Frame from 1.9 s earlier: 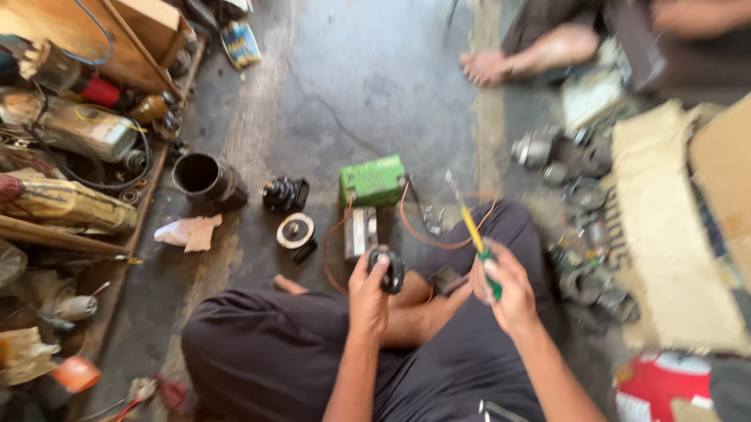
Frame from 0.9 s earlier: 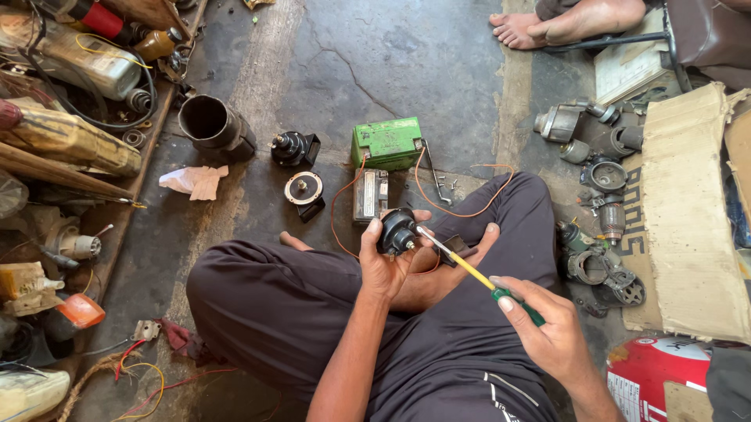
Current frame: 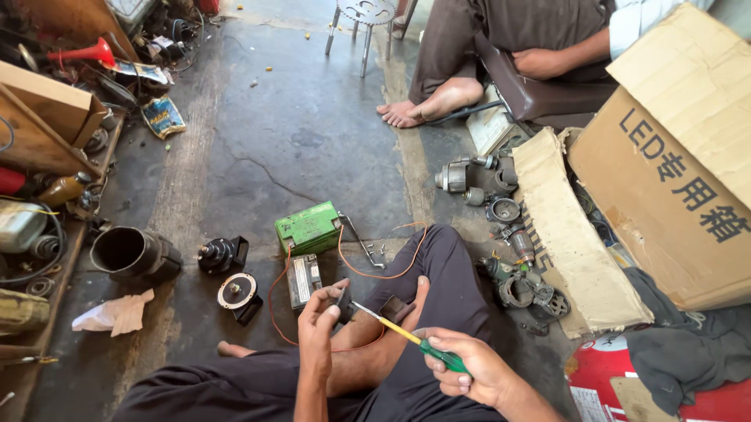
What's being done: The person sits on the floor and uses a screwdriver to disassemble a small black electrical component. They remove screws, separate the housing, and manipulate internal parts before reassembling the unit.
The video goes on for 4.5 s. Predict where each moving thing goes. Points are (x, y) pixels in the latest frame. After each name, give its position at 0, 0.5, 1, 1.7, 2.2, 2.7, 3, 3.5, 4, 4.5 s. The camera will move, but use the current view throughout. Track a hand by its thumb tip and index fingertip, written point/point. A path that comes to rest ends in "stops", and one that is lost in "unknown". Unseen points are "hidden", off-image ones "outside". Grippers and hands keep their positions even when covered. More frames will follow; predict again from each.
yellow screwdriver with green handle: (411, 338) (410, 343) (412, 334) (419, 331) (419, 327) (414, 319) (416, 320) (408, 320) (406, 324) (416, 321)
left hand: (330, 308)/(338, 297) (351, 301)/(339, 306) (357, 299)/(348, 302) (357, 302)/(352, 299) (353, 299)/(350, 297) (340, 298)/(349, 293) stops
right hand: (437, 337)/(419, 337) (432, 347)/(411, 346) (431, 346)/(429, 319) (440, 349)/(442, 317) (445, 350)/(437, 324) (444, 338)/(448, 324) (445, 333)/(451, 319) (435, 342)/(435, 333) (433, 346)/(430, 337) (442, 336)/(444, 311)

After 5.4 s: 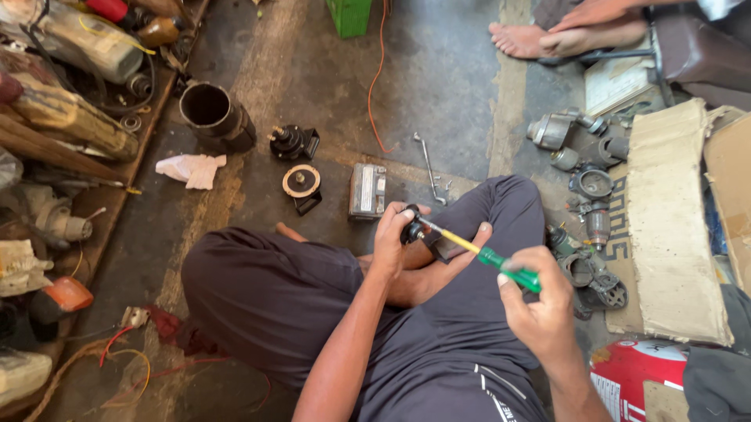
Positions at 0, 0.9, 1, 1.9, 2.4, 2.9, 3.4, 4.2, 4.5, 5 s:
yellow screwdriver with green handle: (476, 251) (474, 258) (474, 264) (474, 280) (475, 272) (471, 276) stops
left hand: (408, 212)/(416, 212) (404, 211)/(406, 210) (410, 214)/(405, 211) (422, 221)/(411, 218) (417, 217)/(407, 216) stops
right hand: (502, 274)/(511, 263) (501, 274)/(490, 258) (508, 276)/(479, 277) (494, 288)/(471, 291) (488, 291)/(486, 265) (485, 288)/(467, 287) (473, 294)/(475, 268) (478, 294)/(477, 274) (477, 294)/(475, 275) (492, 288)/(475, 275)

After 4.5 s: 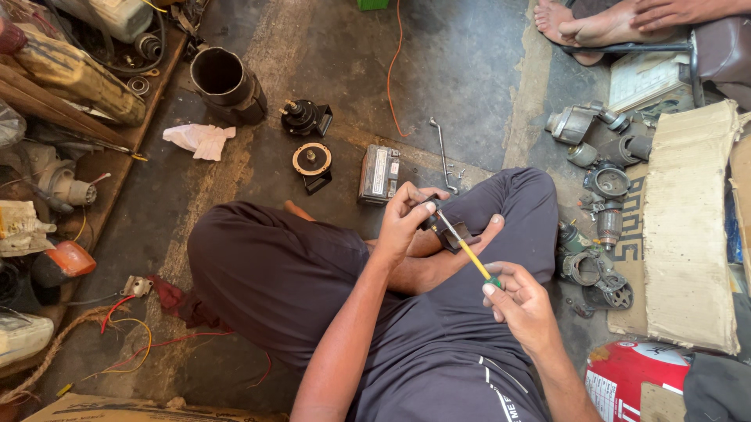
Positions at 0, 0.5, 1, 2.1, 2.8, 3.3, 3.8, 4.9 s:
right hand: (487, 289)/(486, 269) (503, 284)/(486, 270) (505, 289)/(493, 271) (510, 284)/(481, 282) (488, 289)/(494, 265) (508, 289)/(488, 272) (504, 291)/(491, 264) (498, 274)/(472, 281)

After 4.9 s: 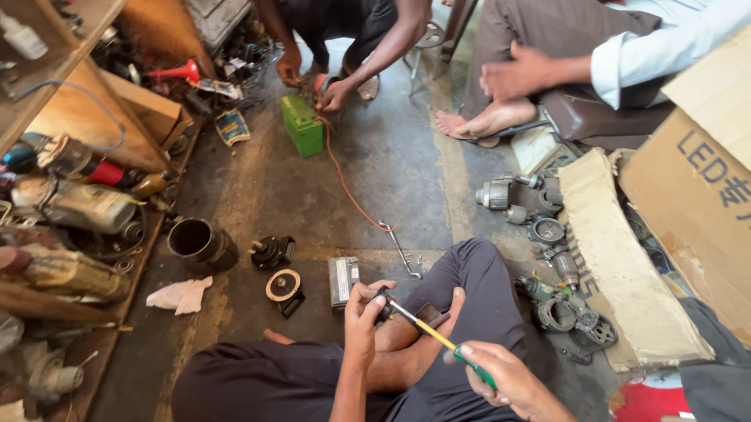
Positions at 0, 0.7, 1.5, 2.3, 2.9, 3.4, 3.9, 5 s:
yellow screwdriver with green handle: (444, 340) (449, 345) (452, 333) (461, 327) (450, 316) (452, 315) (454, 317) (445, 324)
round black electrical component: (383, 305) (387, 311) (399, 318) (405, 317) (424, 325) (431, 322) (435, 319) (419, 321)
left hand: (381, 299)/(374, 302) (389, 304)/(379, 307) (401, 307)/(392, 310) (400, 303)/(401, 306) (423, 313)/(423, 312) (426, 315)/(429, 309) (429, 319)/(420, 311) (421, 315)/(411, 308)
right hand: (468, 350)/(451, 364) (458, 361)/(457, 361) (460, 340)/(465, 336) (451, 330)/(455, 314) (434, 317)/(435, 316) (441, 308)/(441, 314) (449, 305)/(441, 310) (434, 309)/(432, 315)

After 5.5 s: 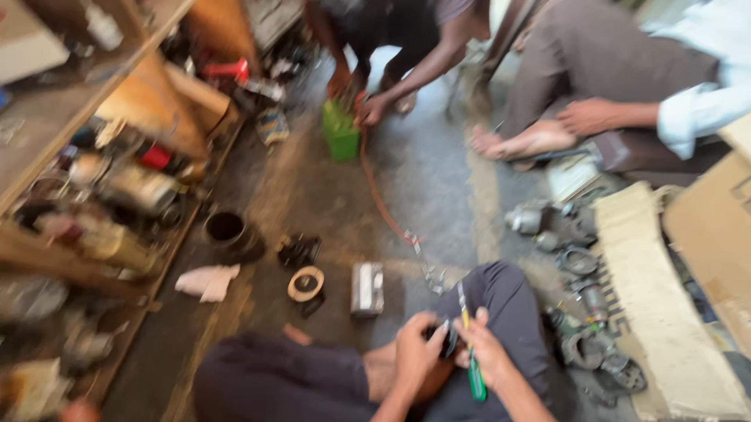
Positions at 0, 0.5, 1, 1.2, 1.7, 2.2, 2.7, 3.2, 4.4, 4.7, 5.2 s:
yellow screwdriver with green handle: (469, 341) (469, 341) (466, 342) (465, 344) (467, 337) (464, 334) (445, 287) (386, 265) stops
round black electrical component: (442, 338) (444, 337) (443, 338) (443, 340) (447, 339) (450, 333) (406, 317) (395, 309) (424, 327) stops
left hand: (443, 324)/(436, 317) (444, 327)/(434, 326) (444, 336)/(434, 330) (446, 339)/(434, 333) (447, 330)/(436, 329) (429, 308)/(444, 306) (385, 301)/(407, 296) (382, 303)/(390, 295) (415, 306)/(424, 311) (419, 307)/(422, 313) (415, 302)/(424, 312)
right hand: (458, 319)/(452, 322) (460, 325)/(447, 325) (445, 335)/(446, 328) (444, 337)/(445, 331) (453, 327)/(449, 326) (464, 312)/(449, 321) (434, 279)/(434, 274) (400, 305)/(404, 299) (417, 324)/(427, 323) stops

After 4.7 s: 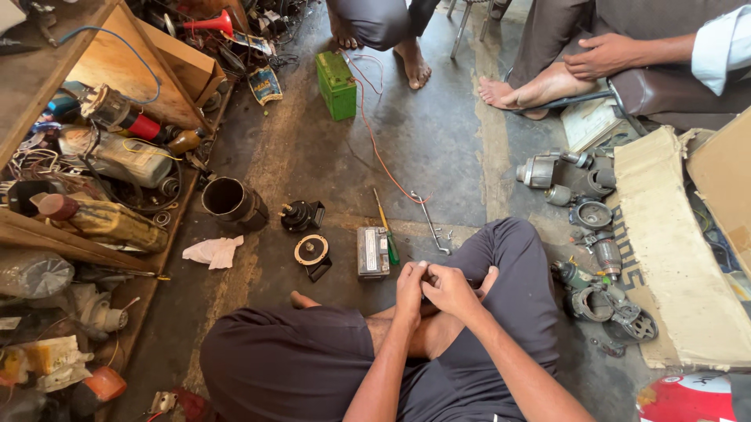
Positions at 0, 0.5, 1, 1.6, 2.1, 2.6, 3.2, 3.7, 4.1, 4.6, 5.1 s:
round black electrical component: (427, 281) (427, 278) (427, 278) (422, 274) (418, 268) (428, 273) (426, 274) (429, 279) (428, 281) (427, 285) (424, 275)
left hand: (422, 264)/(425, 270) (418, 260)/(427, 268) (421, 256)/(428, 263) (403, 248)/(422, 254) (397, 246)/(417, 252) (427, 256)/(430, 259) (420, 258)/(434, 259) (431, 255)/(430, 268) (430, 258)/(428, 269) (429, 259)/(426, 267) (418, 250)/(430, 262)
right hand: (421, 282)/(427, 278) (422, 279)/(431, 278) (421, 274)/(428, 273) (443, 261)/(440, 253) (432, 266)/(431, 260) (426, 273)/(429, 265) (420, 281)/(424, 275) (420, 284)/(423, 273) (419, 284)/(425, 275) (420, 285)/(422, 274) (420, 282)/(422, 270)

